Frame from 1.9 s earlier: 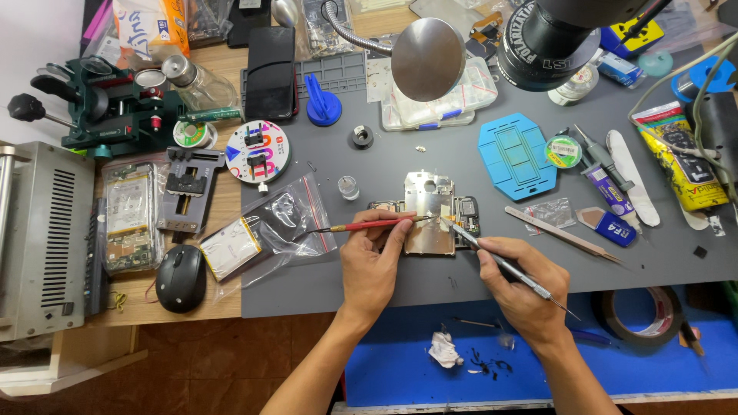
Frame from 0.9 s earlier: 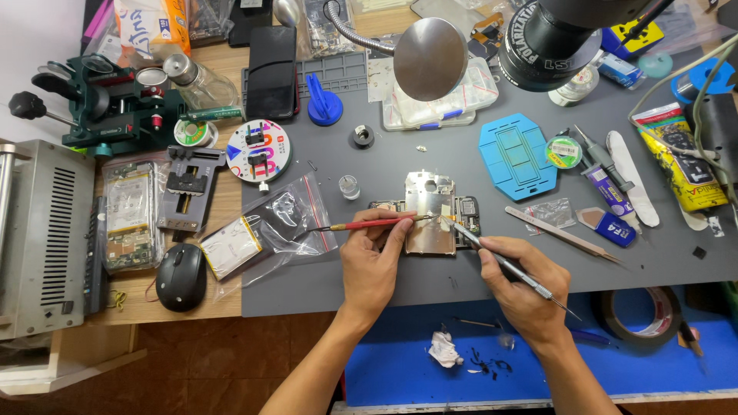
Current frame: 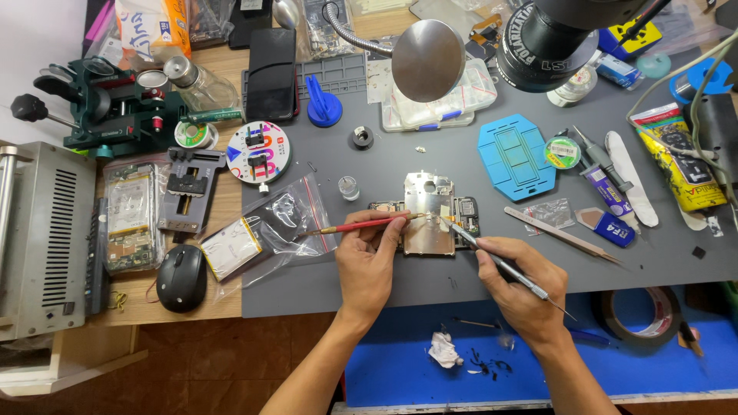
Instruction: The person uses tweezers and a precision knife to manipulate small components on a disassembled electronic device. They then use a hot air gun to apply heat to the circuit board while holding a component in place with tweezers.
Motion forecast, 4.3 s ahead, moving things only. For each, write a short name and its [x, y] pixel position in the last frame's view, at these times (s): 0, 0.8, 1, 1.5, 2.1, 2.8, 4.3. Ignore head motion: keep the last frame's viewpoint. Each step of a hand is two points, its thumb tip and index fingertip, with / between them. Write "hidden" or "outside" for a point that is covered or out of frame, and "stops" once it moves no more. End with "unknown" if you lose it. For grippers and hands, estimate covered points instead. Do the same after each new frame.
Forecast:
red-handled precision tool: [362, 225] [363, 224] [363, 224] [360, 228] [343, 261] [350, 229] [348, 244]
silver precision knife: [505, 266] [495, 272] [495, 272] [525, 259] [554, 266] [526, 240] [534, 251]
left hand: [399, 222]/[388, 216] [400, 222]/[389, 216] [400, 223]/[390, 217] [393, 226]/[385, 217] [346, 291]/[335, 290] [355, 247]/[337, 249] [350, 252]/[348, 246]
right hand: [481, 254]/[481, 243] [477, 263]/[480, 251] [478, 263]/[479, 251] [506, 252]/[514, 237] [550, 279]/[552, 261] [521, 248]/[528, 229] [665, 258]/[658, 240]

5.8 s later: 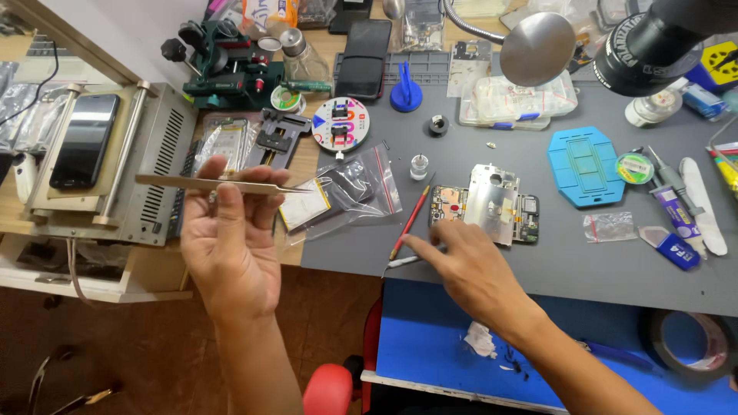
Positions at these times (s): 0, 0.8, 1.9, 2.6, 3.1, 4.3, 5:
red-handled precision tool: [408, 225] [482, 349] [505, 343] stops
silver precision knife: [408, 261] [490, 337] [606, 218] [609, 219] [610, 221] [611, 221] [640, 212]
metal tweezers: [221, 186] [438, 185] [444, 193] [444, 194] [444, 193] stops
left hand: [226, 188]/[223, 165] [456, 192]/[459, 182] [469, 198]/[464, 187] [467, 199]/[462, 189] [467, 199]/[462, 187] [475, 196]/[476, 183] [478, 197]/[474, 184]
right hand: [451, 246]/[406, 236] [489, 349]/[489, 328] [607, 220]/[600, 202] [610, 221]/[600, 203] [612, 223]/[605, 201] [616, 221]/[606, 204] [630, 219]/[651, 205]

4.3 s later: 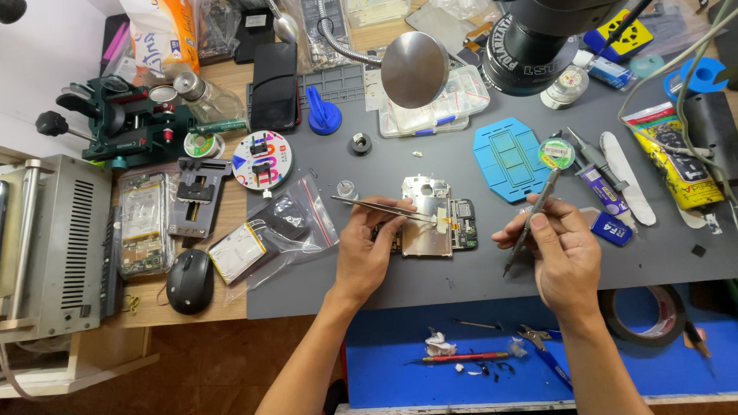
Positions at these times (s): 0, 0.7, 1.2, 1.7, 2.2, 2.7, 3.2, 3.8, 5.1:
silver precision knife: [533, 219] [557, 206] [564, 232] [535, 233] [530, 234] [528, 234] [529, 234] [528, 234] [520, 230]
right hand: [538, 217]/[528, 200] [551, 213]/[568, 195] [549, 236]/[558, 214] [505, 225]/[502, 217] [491, 229]/[491, 223] [490, 229]/[490, 224] [492, 227]/[490, 223] [491, 230]/[490, 224] [485, 226]/[484, 222]

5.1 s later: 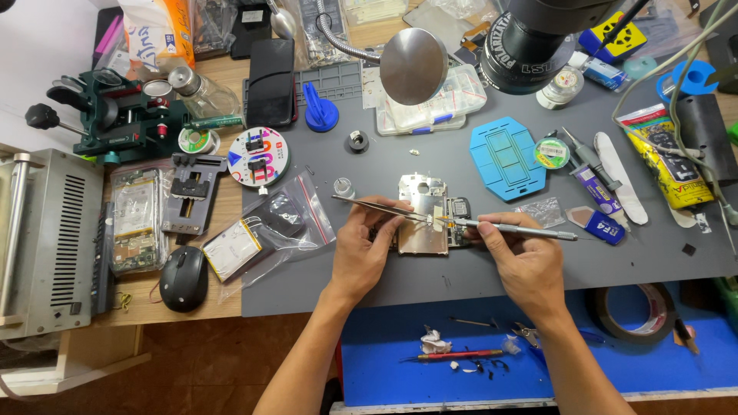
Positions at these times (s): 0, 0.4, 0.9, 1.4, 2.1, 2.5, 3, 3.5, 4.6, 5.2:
silver precision knife: [515, 228] [517, 230] [519, 237] [517, 245] [512, 246] [511, 248] [509, 248] [509, 247] [510, 248] [526, 244]
right hand: [481, 224]/[479, 220] [481, 224]/[479, 221] [483, 231]/[483, 221] [479, 237]/[476, 227] [473, 238]/[469, 229] [475, 237]/[471, 228] [473, 237]/[468, 231] [473, 238]/[468, 231] [473, 238]/[469, 231] [488, 231]/[485, 226]

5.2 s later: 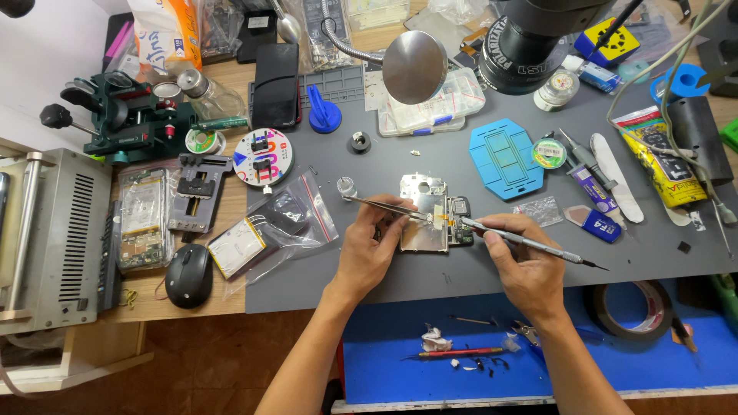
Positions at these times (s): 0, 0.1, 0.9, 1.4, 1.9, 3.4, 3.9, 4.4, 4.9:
silver precision knife: [525, 241] [528, 241] [517, 243] [540, 236] [539, 261] [474, 292] [463, 289] [461, 287] [458, 285]
right hand: [488, 229]/[484, 224] [490, 229]/[486, 224] [480, 231]/[478, 227] [528, 245]/[565, 204] [541, 268]/[521, 255] [472, 298]/[469, 283] [455, 293]/[459, 276] [450, 291]/[458, 272] [452, 289]/[455, 272]

